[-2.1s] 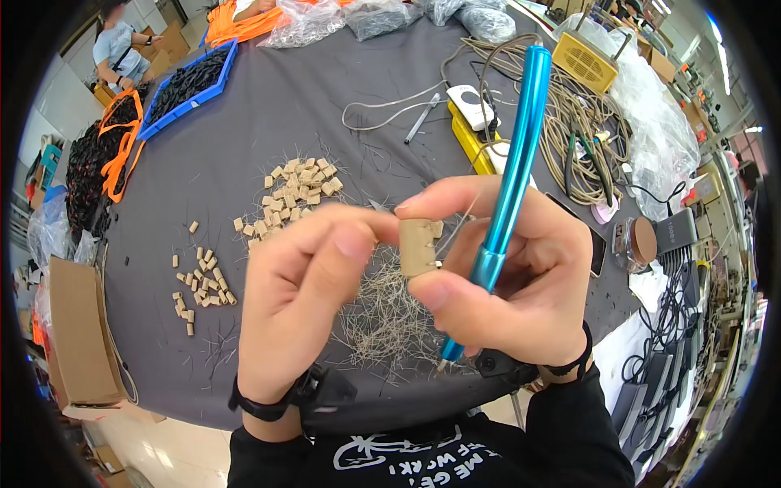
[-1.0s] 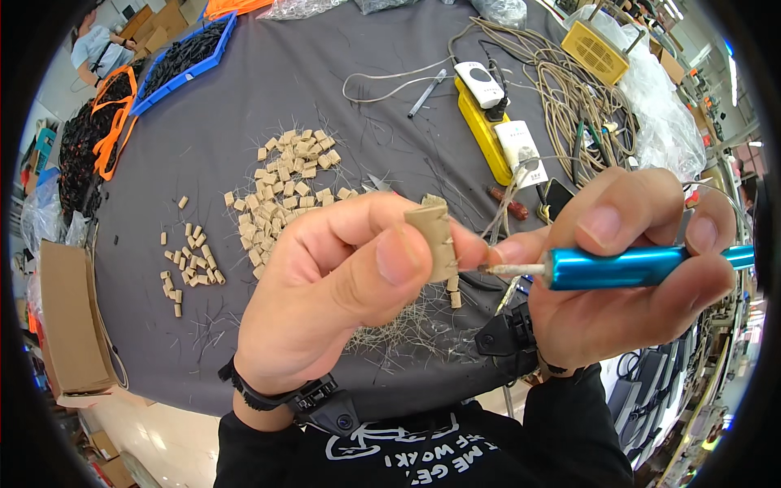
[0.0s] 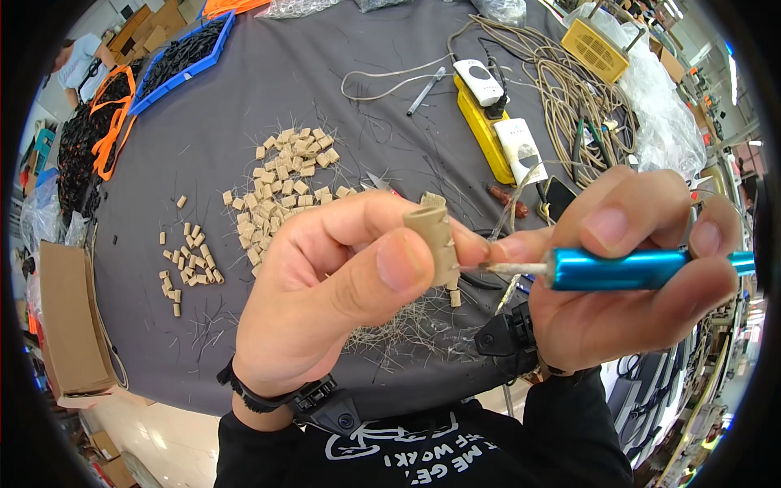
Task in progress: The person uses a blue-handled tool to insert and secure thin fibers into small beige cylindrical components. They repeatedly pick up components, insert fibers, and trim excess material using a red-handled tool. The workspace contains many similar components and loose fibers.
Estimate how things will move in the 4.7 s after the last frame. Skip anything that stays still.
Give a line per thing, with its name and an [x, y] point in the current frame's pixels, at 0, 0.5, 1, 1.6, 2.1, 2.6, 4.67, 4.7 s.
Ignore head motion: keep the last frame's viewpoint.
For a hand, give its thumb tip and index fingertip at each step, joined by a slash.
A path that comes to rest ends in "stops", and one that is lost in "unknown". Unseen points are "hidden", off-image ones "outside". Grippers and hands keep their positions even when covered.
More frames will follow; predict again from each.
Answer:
blue-handled heating pen tool: [635, 268] [635, 250] [633, 249] [651, 225] [511, 184] [627, 194] [599, 339] [597, 338]
beige stitched cylindrical sleeve: [433, 245] [446, 252] [446, 252] [422, 244] [420, 267] [389, 224] [439, 246] [439, 246]
left hand: [401, 240]/[444, 263] [405, 250]/[446, 263] [420, 254]/[452, 260] [396, 267]/[437, 258] [372, 280]/[423, 266] [403, 255]/[391, 200] [389, 242]/[391, 212] [390, 241]/[392, 211]
right hand: [733, 312]/[706, 204] [725, 286]/[711, 207] [722, 284]/[706, 203] [730, 213]/[683, 147] [468, 251]/[436, 221] [620, 135]/[575, 113] [624, 443]/[746, 329] [617, 440]/[738, 331]

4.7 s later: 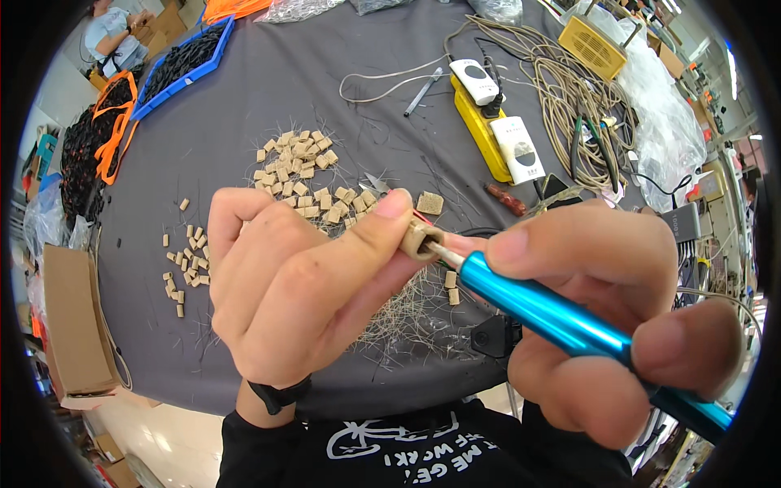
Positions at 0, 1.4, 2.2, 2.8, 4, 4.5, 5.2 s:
blue-handled heating pen tool: [571, 326] [562, 327] [694, 184] [658, 98] [651, 141] [658, 259] [623, 285]
beige stitched cylindrical sleeve: [421, 239] [416, 233] [371, 191] [216, 268] [216, 268] hidden hidden
beige stitched cylindrical sleeve: hidden hidden hidden hidden [396, 203] [347, 246] [391, 231]
left hand: [378, 237]/[374, 206] [380, 226]/[371, 203] [352, 208]/[330, 174] [315, 261]/[303, 242] [389, 236]/[365, 202] [366, 285]/[286, 215] [377, 265]/[285, 199]
right hand: [600, 435]/[727, 316] [539, 417]/[659, 323] [721, 153]/[693, 117] [655, 74]/[634, 75] [626, 114]/[614, 106] [731, 218]/[689, 173] [707, 339]/[702, 232]

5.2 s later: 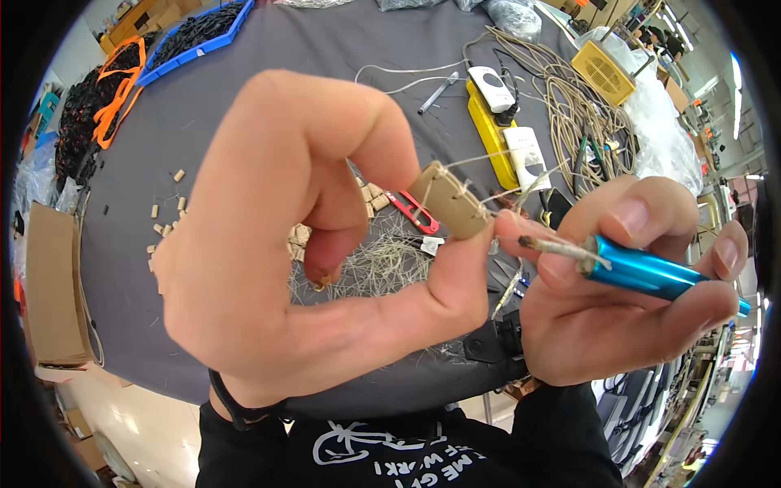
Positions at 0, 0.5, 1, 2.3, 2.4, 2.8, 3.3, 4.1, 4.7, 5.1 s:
blue-handled heating pen tool: [653, 274] [656, 265] [655, 266] [654, 263] [650, 272] [648, 285] [645, 282] [639, 307] [647, 306] [641, 310]
beige stitched cylindrical sleeve: [450, 201] [472, 195] [470, 199] [471, 207] [467, 209] [468, 211] [467, 210] [465, 213] [471, 213] [476, 220]
left hand: [421, 241]/[342, 148] [415, 267]/[357, 151] [422, 248]/[351, 144] [437, 245]/[348, 145] [433, 248]/[332, 150] [426, 252]/[327, 159] [436, 244]/[333, 153] [441, 258]/[330, 154] [447, 265]/[349, 152] [438, 287]/[414, 173]
right hand: [721, 322]/[719, 225] [719, 328]/[731, 222] [721, 324]/[673, 180] [718, 337]/[726, 221] [716, 344]/[726, 225] [716, 352]/[725, 234] [710, 373]/[724, 236] [713, 373]/[639, 241] [719, 369]/[643, 227] [700, 406]/[719, 268]

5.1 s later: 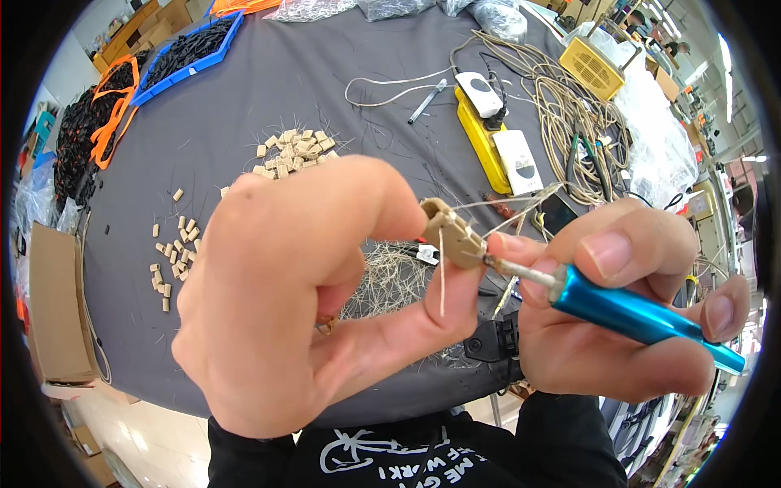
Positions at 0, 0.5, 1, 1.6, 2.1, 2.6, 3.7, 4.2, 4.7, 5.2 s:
blue-handled heating pen tool: [628, 312] [622, 307] [621, 297] [648, 278] [630, 302] [629, 319] [648, 316] [651, 318] [648, 271] [644, 279]
beige stitched cylindrical sleeve: [454, 233] [463, 238] [460, 236] [462, 237] [411, 244] [460, 259] [475, 261] [475, 259] [486, 259] [484, 263]
left hand: [425, 298]/[382, 197] [431, 311]/[411, 199] [444, 300]/[414, 200] [470, 275]/[377, 168] [423, 315]/[383, 171] [467, 311]/[420, 190] [480, 340]/[422, 191] [467, 338]/[435, 199] [490, 333]/[448, 198] [488, 328]/[447, 193]
right hand: [695, 407]/[710, 266] [682, 389]/[706, 286] [685, 390]/[716, 289] [719, 318]/[711, 241] [694, 376]/[708, 282] [681, 381]/[702, 280] [578, 309]/[737, 296] [641, 316]/[730, 265] [704, 324]/[711, 223] [712, 329]/[721, 235]

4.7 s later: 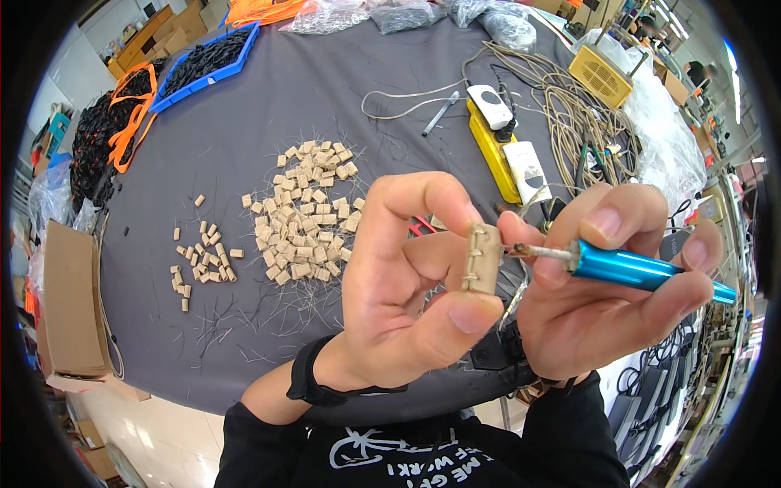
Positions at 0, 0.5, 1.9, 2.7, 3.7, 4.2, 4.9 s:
blue-handled heating pen tool: [632, 270] [627, 277] [633, 262] [566, 202] [502, 205] [505, 207] [521, 187]
beige stitched cylindrical sleeve: [481, 259] [479, 261] [485, 266] [434, 251] [440, 249] [422, 246] [425, 237]
left hand: [483, 320]/[450, 208] [481, 316]/[449, 203] [498, 308]/[459, 197] [440, 306]/[371, 196] [381, 284]/[395, 232] [391, 250]/[375, 202] [371, 214]/[364, 208]
right hand: [690, 320]/[691, 223] [698, 324]/[699, 233] [704, 306]/[693, 222] [495, 264]/[483, 177] [440, 292]/[429, 234] [466, 293]/[421, 214] [439, 278]/[425, 190]

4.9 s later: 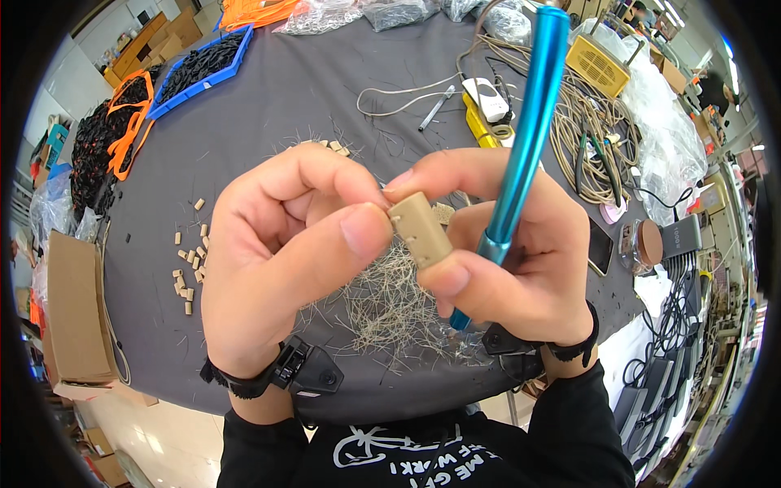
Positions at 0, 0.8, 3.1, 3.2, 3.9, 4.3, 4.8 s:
blue-handled heating pen tool: [517, 177] [453, 153] [632, 184] [629, 183] [617, 201] stops
beige stitched cylindrical sleeve: [420, 231] [395, 170] [477, 211] [479, 211] [485, 219] stops
left hand: [361, 209]/[357, 203] [367, 152]/[408, 182] [407, 175]/[501, 234] [409, 175]/[506, 229] [405, 189]/[513, 213] [408, 189]/[519, 220] [411, 190]/[516, 226]
right hand: [435, 273]/[419, 183] [408, 199]/[391, 148] [694, 186]/[657, 110] [694, 192]/[659, 120] [702, 223]/[668, 175] [701, 221]/[668, 179] [708, 215]/[678, 173]

